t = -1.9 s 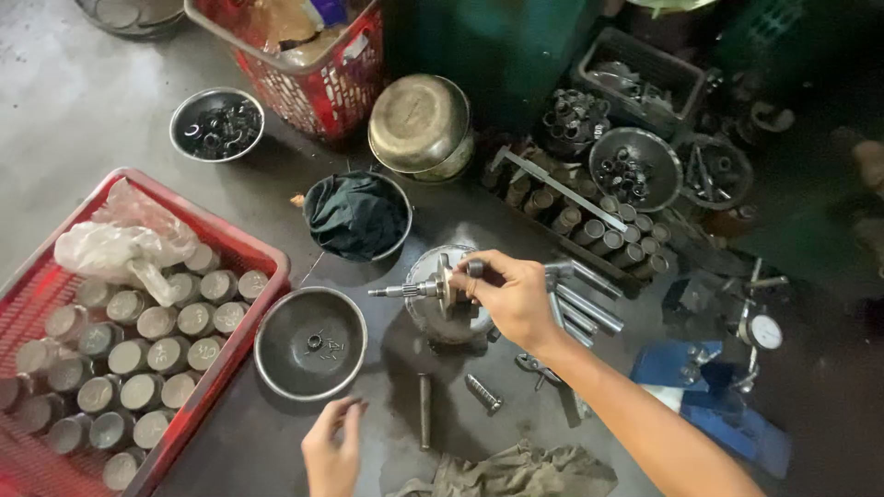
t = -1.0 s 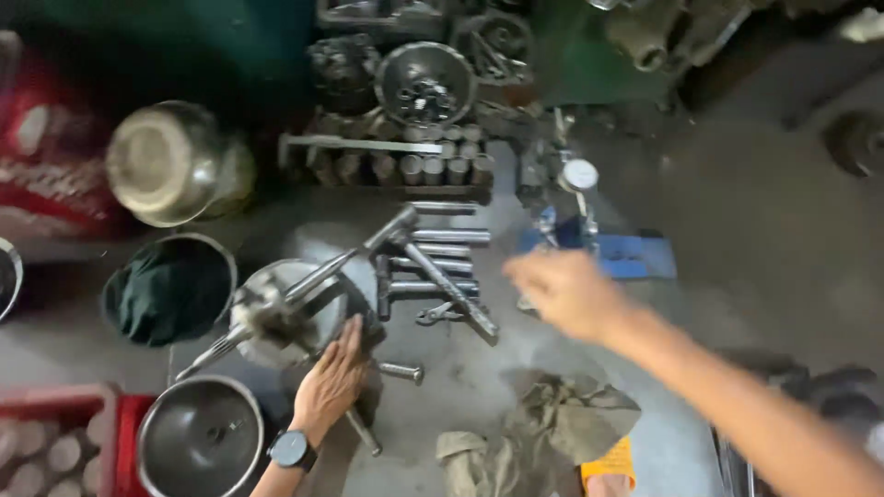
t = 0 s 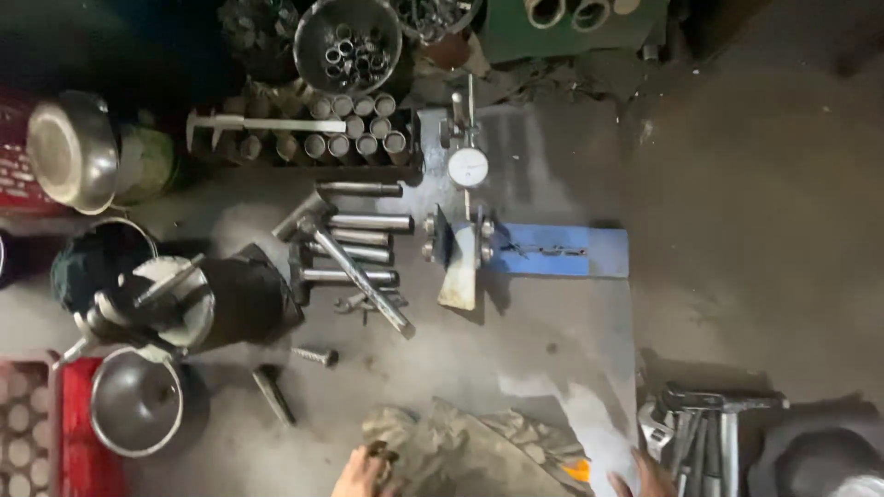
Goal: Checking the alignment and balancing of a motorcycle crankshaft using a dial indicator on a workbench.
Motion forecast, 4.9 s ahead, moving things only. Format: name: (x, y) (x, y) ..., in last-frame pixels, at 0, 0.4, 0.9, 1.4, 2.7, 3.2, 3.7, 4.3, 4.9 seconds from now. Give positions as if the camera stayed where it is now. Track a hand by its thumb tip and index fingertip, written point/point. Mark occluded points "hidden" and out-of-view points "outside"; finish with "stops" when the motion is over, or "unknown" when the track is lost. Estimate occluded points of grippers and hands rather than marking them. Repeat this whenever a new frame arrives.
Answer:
large metal-handled hammer: (345, 262) (345, 262) (345, 262) (305, 199) (324, 197) stops
blue roller truing stand: (536, 248) (536, 248) (536, 248) (536, 248) (537, 259) (573, 283) (593, 291) stops
olive-grey rag: (470, 453) (473, 426) (446, 403) (465, 412) (500, 444) (500, 444) (505, 434) (506, 436) (491, 441)
white plastic scraper sheet: (459, 276) (459, 276) (459, 276) (459, 276) (459, 276) (508, 318) (518, 327) stops
left hand: (387, 470)/(386, 451) (416, 457)/(418, 436) (380, 312)/(387, 272) (334, 209)/(338, 185) (466, 275)/(464, 236) (504, 302)/(494, 241) (461, 414)/(460, 370) (359, 462)/(362, 450) (405, 488)/(405, 464)
right hand: (615, 473)/(630, 446) (570, 443)/(571, 426) (502, 375)/(500, 353) (531, 401)/(528, 385) (594, 289)/(591, 238) (624, 313)/(621, 255) (584, 429)/(590, 417) outside (522, 442)/(519, 419)

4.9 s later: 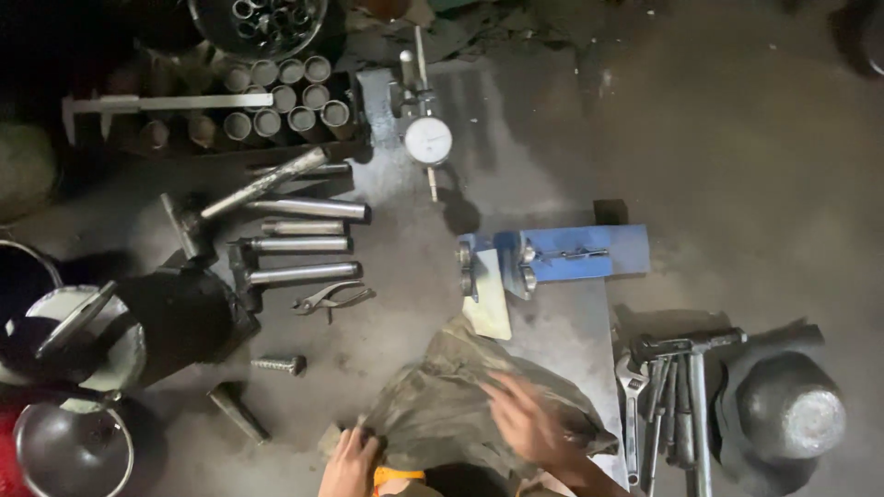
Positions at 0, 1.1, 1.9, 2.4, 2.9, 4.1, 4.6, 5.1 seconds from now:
steel motorcycle crankshaft: (41, 352) (41, 352) (41, 352) (41, 352) (41, 352) (41, 352) (41, 352) outside
blue roller truing stand: (552, 255) (552, 255) (552, 255) (541, 258) (519, 240) stops
olive-grey rag: (463, 407) (454, 416) (463, 425) (466, 431) (500, 417) stops
white plastic scraper sheet: (486, 300) (486, 300) (486, 300) (486, 300) (486, 300) (384, 251) (394, 253) (394, 253)
left hand: (383, 462)/(380, 440) (361, 271)/(359, 251) (458, 318)/(431, 236) (464, 316)/(433, 238) (470, 324)/(428, 254) (360, 307)/(327, 259) outside outside
right hand: (493, 406)/(488, 384) (551, 333)/(550, 318) (572, 437)/(593, 439) (572, 445)/(572, 442) (617, 461)/(623, 460) (418, 376)/(424, 356) (381, 373)/(369, 351) (427, 368)/(417, 342)

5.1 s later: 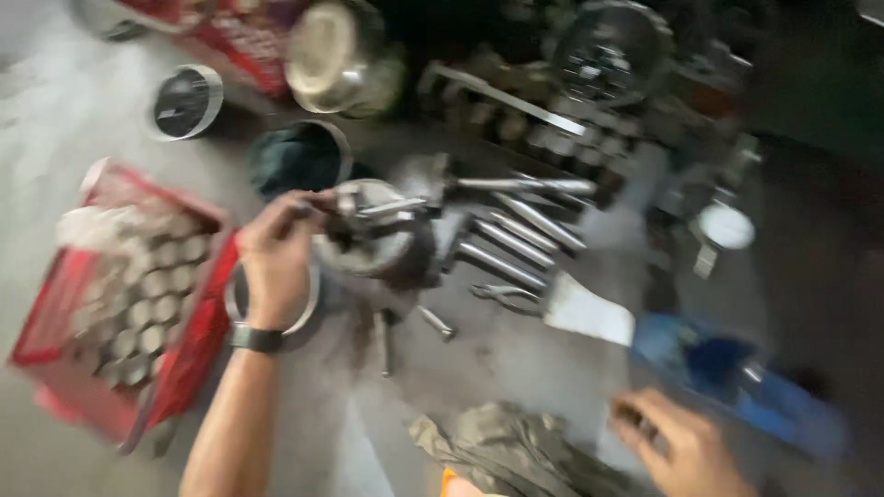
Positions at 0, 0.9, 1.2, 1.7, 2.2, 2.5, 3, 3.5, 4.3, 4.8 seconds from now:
steel motorcycle crankshaft: (345, 211) (751, 375) (736, 377) (719, 376) (714, 378) stops
blue roller truing stand: (739, 387) (739, 387) (739, 387) (739, 387) (739, 387) (739, 387) (739, 387) (808, 402) (807, 412) (816, 420)
left hand: (307, 223)/(313, 199) (822, 390)/(831, 372) (795, 394)/(807, 375) (732, 450)/(781, 439) (671, 420)/(681, 411) (664, 412)/(673, 407) (650, 400)/(656, 394) (651, 378)/(654, 359) (669, 350)/(677, 339) (669, 351)/(675, 338)
right hand: (616, 429)/(618, 400) (881, 437)/(867, 422) (843, 431)/(831, 420) (818, 434)/(792, 437) (740, 393)/(735, 396) (805, 441)/(801, 430) (801, 417)/(788, 428) outside (721, 403)/(730, 368) (733, 405)/(738, 364)

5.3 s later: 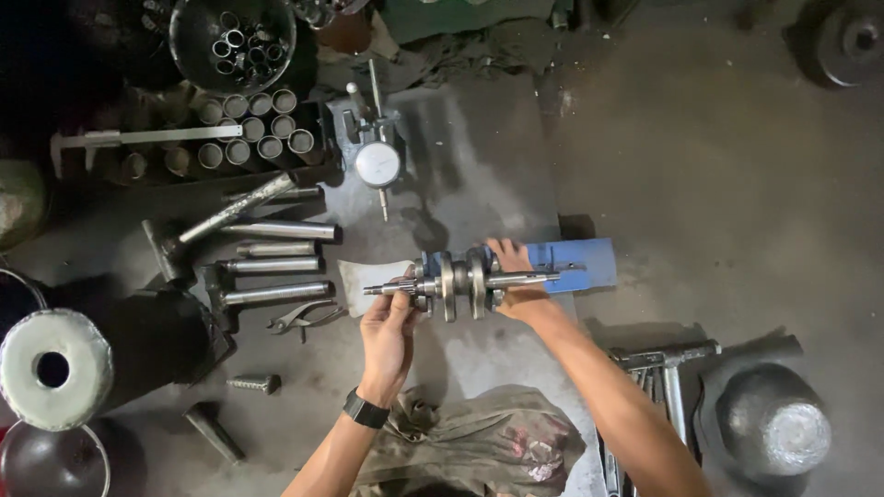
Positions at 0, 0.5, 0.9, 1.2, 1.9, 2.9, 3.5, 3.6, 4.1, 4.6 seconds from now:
steel motorcycle crankshaft: (461, 284) (465, 282) (466, 281) (466, 282) (466, 281) (470, 271) (472, 270) (472, 270) (470, 270) (461, 271)
blue roller truing stand: (532, 269) (534, 267) (531, 266) (529, 267) (531, 267) (516, 261) stops
left hand: (402, 291)/(409, 272) (405, 289)/(413, 271) (405, 292)/(413, 277) (404, 292)/(411, 274) (405, 292)/(411, 272) (420, 295)/(416, 271) (429, 301)/(425, 275) stops
right hand: (483, 288)/(478, 255) (483, 297)/(474, 253) (483, 289)/(476, 256) (486, 287)/(479, 257) (485, 288)/(479, 256) (541, 261)/(540, 281) (548, 257)/(539, 266) (545, 255)/(543, 277) (537, 281)/(532, 254) (536, 273)/(536, 262)

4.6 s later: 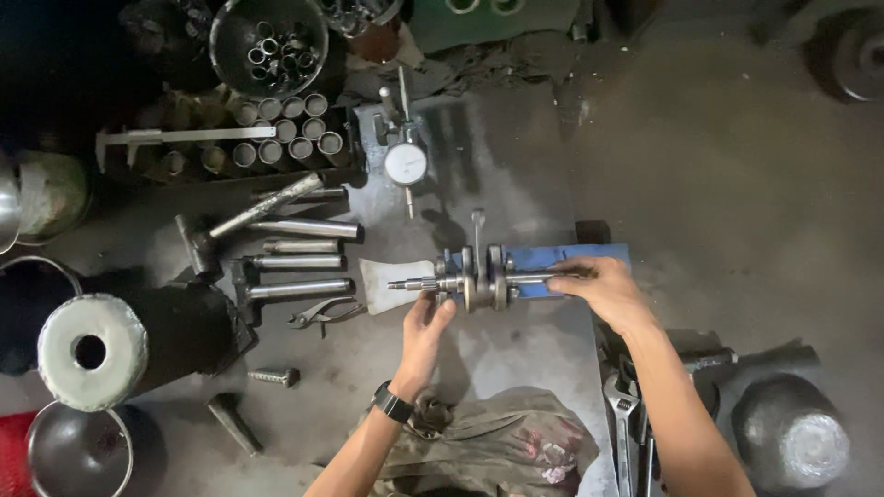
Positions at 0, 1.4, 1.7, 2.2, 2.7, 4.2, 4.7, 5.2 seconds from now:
large metal-handled hammer: (250, 214) (250, 214) (250, 214) (250, 214) (250, 214) (250, 214) (240, 201) (209, 270)
left hand: (450, 305)/(443, 281) (450, 306)/(445, 283) (450, 306)/(445, 285) (451, 307)/(447, 287) (451, 308)/(441, 286) (387, 289)/(382, 254) (236, 171)/(263, 168) (235, 293)/(236, 305)
right hand: (556, 283)/(556, 273) (564, 265)/(553, 291) (581, 255)/(560, 266) (543, 293)/(542, 286) (535, 284)/(536, 269) (488, 411)/(491, 403) unknown

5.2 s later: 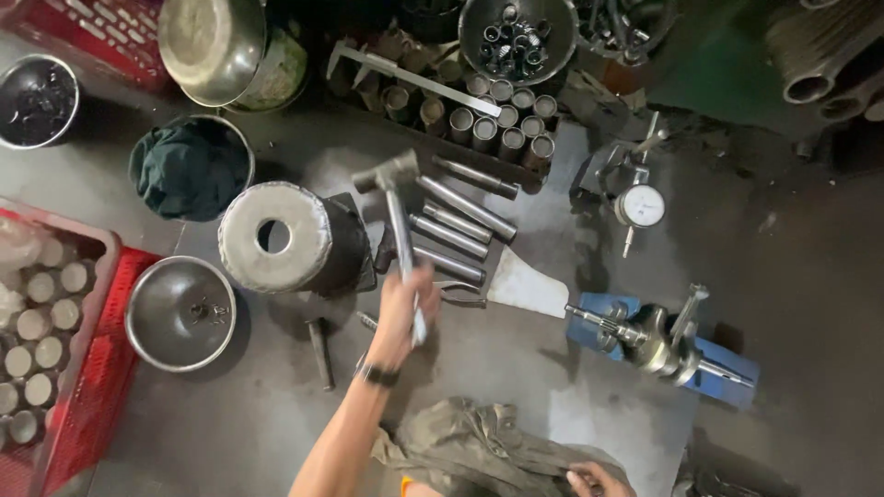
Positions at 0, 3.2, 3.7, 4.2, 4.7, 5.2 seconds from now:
large metal-handled hammer: (401, 235) (518, 321) stops
dial indicator on magnetic stand: (641, 206) (617, 255) (626, 256) (604, 293) (603, 303) (604, 302)
left hand: (427, 269)/(423, 279) (591, 227)/(598, 228) (606, 235)/(622, 188) (588, 257)/(616, 232) (583, 269)/(612, 226) (585, 269)/(611, 230)

